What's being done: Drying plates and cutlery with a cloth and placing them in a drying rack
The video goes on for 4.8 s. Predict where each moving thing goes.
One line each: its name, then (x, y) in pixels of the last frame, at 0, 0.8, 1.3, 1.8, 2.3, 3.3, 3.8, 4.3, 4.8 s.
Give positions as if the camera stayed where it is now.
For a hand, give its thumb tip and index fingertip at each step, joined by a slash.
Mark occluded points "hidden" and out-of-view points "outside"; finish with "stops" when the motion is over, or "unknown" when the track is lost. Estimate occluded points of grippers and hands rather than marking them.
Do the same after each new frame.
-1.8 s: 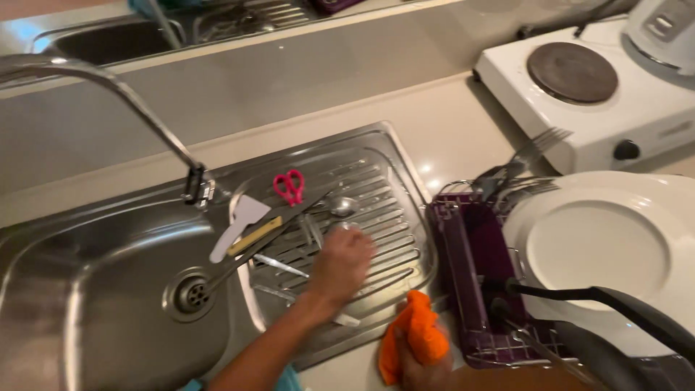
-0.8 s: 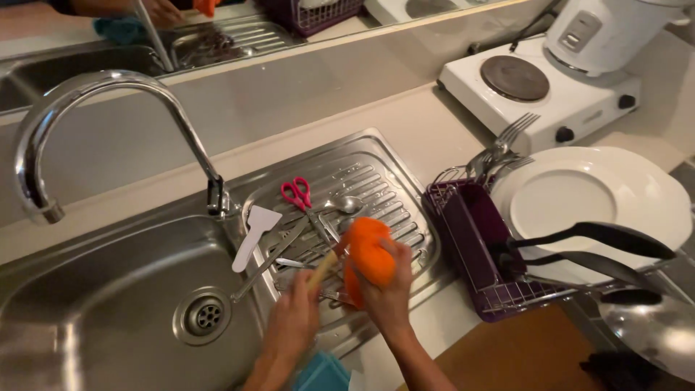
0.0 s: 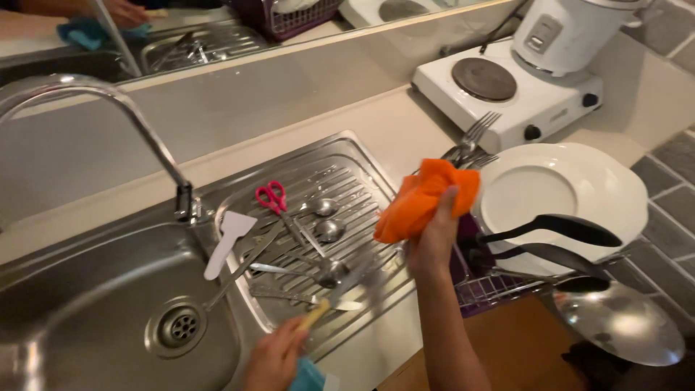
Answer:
orange cloth: (426, 199) (395, 299) (399, 302) (394, 295) (394, 295) (399, 311) (393, 295) (394, 293) (381, 278)
yellow-handled knife: (331, 298) (446, 264) (523, 242) stops
pink-handled scissors: (278, 209) (278, 209) (278, 209) (278, 209) (284, 190) (503, 230) (491, 228) stops
white plastic scraper: (228, 240) (228, 240) (228, 240) (228, 240) (228, 240) (228, 240) (234, 229) (225, 216) (301, 232)
left hand: (300, 329)/(305, 314) (462, 202)/(484, 190) (500, 227)/(507, 221) (368, 192)/(375, 189) (294, 189)/(269, 179) (470, 246)/(515, 208) (249, 236)/(241, 231) (215, 234)/(213, 229) (287, 249)/(287, 239)
right hand: (453, 192)/(436, 180) (392, 290)/(393, 286) (393, 290)/(394, 285) (395, 288)/(394, 275) (396, 288)/(393, 273) (392, 297)/(400, 285) (395, 288)/(400, 279) (395, 285)/(399, 275) (375, 280)/(396, 257)

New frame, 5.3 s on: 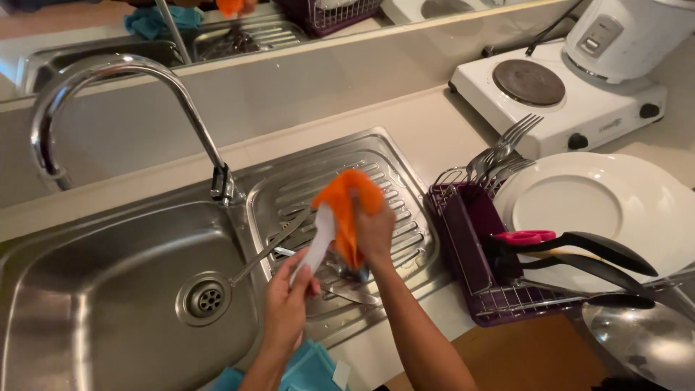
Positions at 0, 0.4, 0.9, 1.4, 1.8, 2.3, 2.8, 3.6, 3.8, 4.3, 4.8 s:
orange cloth: (349, 206) (364, 222) (415, 308) (407, 304) (406, 304) (412, 303) (418, 301) (351, 203) (389, 208) (446, 205) (408, 297)
white plastic scraper: (317, 242) (360, 243) (428, 178) (499, 226) (498, 226) (494, 234) stops
steel table knife: (271, 245) (271, 245) (271, 245) (271, 245) (271, 245) (271, 245) (268, 246) (327, 271) (311, 244) (352, 294) (456, 201)
left hand: (307, 267)/(310, 250) (344, 280)/(344, 275) (430, 223)/(427, 212) (476, 228)/(483, 221) (493, 233)/(502, 206) (291, 212)/(290, 216) (254, 262)/(244, 268) (301, 317)/(310, 306) (290, 308)/(299, 299) (306, 333)/(314, 324) (432, 208)/(427, 212)
right hand: (358, 190)/(355, 200) (354, 230)/(364, 222) (410, 306)/(430, 294) (400, 306)/(414, 298) (400, 304)/(419, 293) (409, 304)/(427, 298) (417, 298)/(434, 290) (358, 201)/(365, 189) (400, 196)/(388, 192) (433, 198)/(427, 198) (392, 298)/(412, 293)

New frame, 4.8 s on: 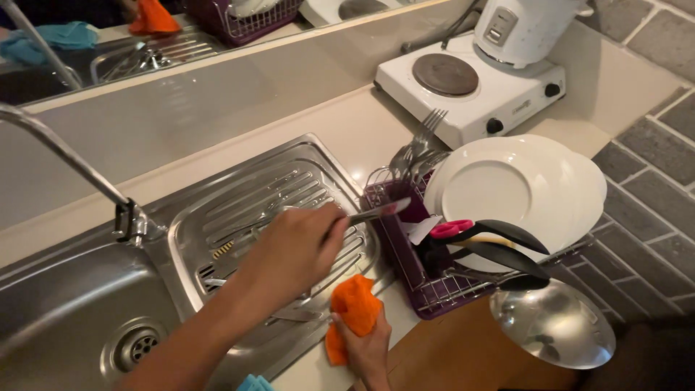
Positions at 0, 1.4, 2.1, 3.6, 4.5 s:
orange cloth: (352, 312) (357, 313) (360, 310) (315, 245) (344, 304)
steel table knife: (364, 216) (460, 217) stops
steel table knife: (242, 318) (242, 318) (268, 317) (229, 293) (341, 238)
left hand: (343, 226)/(340, 230) (373, 205)/(374, 198) (242, 319)/(239, 301) (202, 330)/(223, 309) (305, 255)/(312, 243)
right hand: (334, 316)/(357, 306) (341, 316)/(366, 300) (341, 314)/(372, 294) (302, 256)/(328, 234) (351, 300)/(356, 290)

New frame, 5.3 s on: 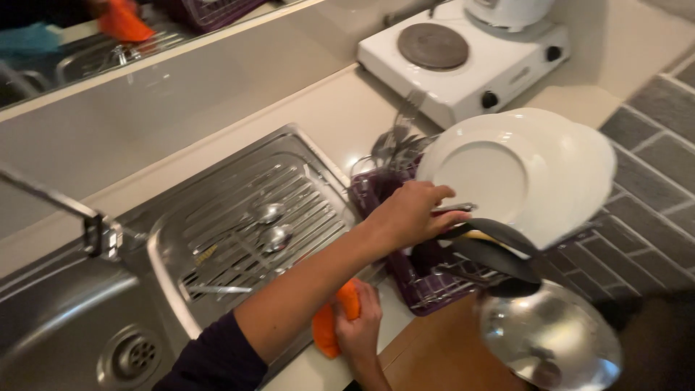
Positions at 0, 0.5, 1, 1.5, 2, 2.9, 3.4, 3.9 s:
orange cloth: (337, 315) (333, 300) (334, 298) (337, 299) (337, 295) (326, 212) (305, 293) (349, 295)
steel fork: (234, 227) (234, 227) (238, 213) (241, 198) (245, 182) (268, 245) (288, 267) (330, 237)
left hand: (464, 216)/(449, 200) (210, 217)/(212, 215) (233, 241)/(229, 238) (258, 214)/(254, 216) (242, 190)/(238, 195) (251, 285)/(263, 300) (271, 273)/(276, 268) (332, 180)/(335, 187)
right hand: (337, 299)/(344, 285) (338, 293)/(346, 283) (340, 292)/(350, 289) (342, 289)/(351, 284) (345, 284)/(352, 284) (328, 194)/(331, 189) (285, 289)/(300, 264) (329, 306)/(340, 273)

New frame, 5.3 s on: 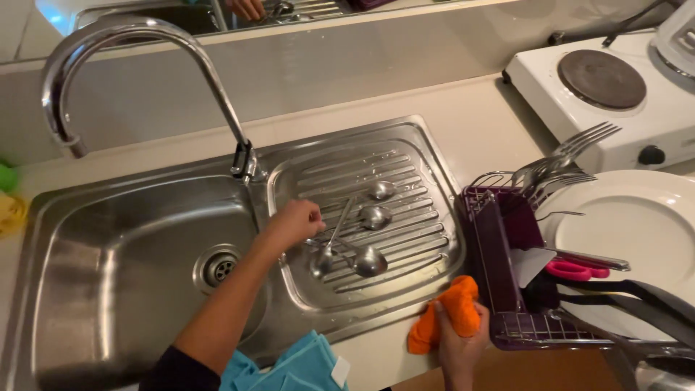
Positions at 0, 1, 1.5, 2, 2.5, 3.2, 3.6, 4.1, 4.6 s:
orange cloth: (447, 313) (340, 303) (401, 279) (355, 299) (425, 287) (427, 306) (429, 318) (434, 304) (446, 284)
steel spoon: (333, 235) (304, 248) (318, 254) (324, 335) (419, 252) (549, 220) (570, 235) stops
steel spoon: (359, 222) (359, 222) (359, 222) (359, 222) (359, 222) (359, 222) (359, 222) (359, 222) (360, 174)
left hand: (324, 227)/(320, 228) (289, 285)/(284, 251) (294, 288)/(307, 301) (328, 275)/(335, 264) (420, 223)/(422, 224) (537, 218)/(543, 217) (482, 246)/(491, 225) (342, 196)/(341, 194) (340, 200)/(341, 200)
right hand: (438, 304)/(462, 304) (329, 316)/(336, 289) (378, 270)/(409, 247) (343, 291)/(374, 272) (409, 282)/(442, 240) (406, 303)/(431, 284) (421, 305)/(442, 285) (422, 298)/(444, 281) (442, 270)/(472, 254)

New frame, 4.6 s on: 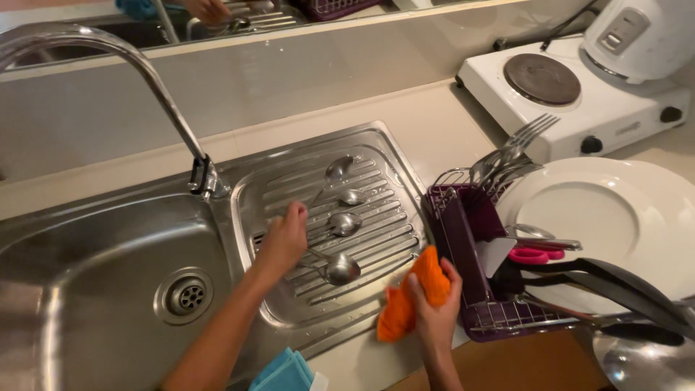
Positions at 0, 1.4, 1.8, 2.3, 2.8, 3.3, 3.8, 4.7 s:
orange cloth: (416, 293) (369, 300) (408, 322) (420, 321) (423, 318) (423, 317) (390, 234) (385, 267)
steel spoon: (323, 189) (357, 291) (459, 212) (547, 202) (532, 226) stops
steel spoon: (339, 200) (339, 200) (339, 200) (339, 200) (339, 200) (329, 198) (335, 227) (355, 308)
left hand: (304, 217)/(305, 217) (369, 250)/(368, 236) (486, 170)/(487, 159) (543, 198)/(553, 196) (458, 227)/(475, 202) (313, 206)/(306, 206) (351, 262)/(351, 271) (355, 262)/(361, 256)
right hand: (410, 279)/(439, 260) (350, 286)/(354, 287) (390, 318)/(404, 307) (410, 308)/(420, 298) (412, 308)/(423, 295) (413, 304)/(421, 290) (366, 243)/(390, 213) (372, 243)/(381, 243)

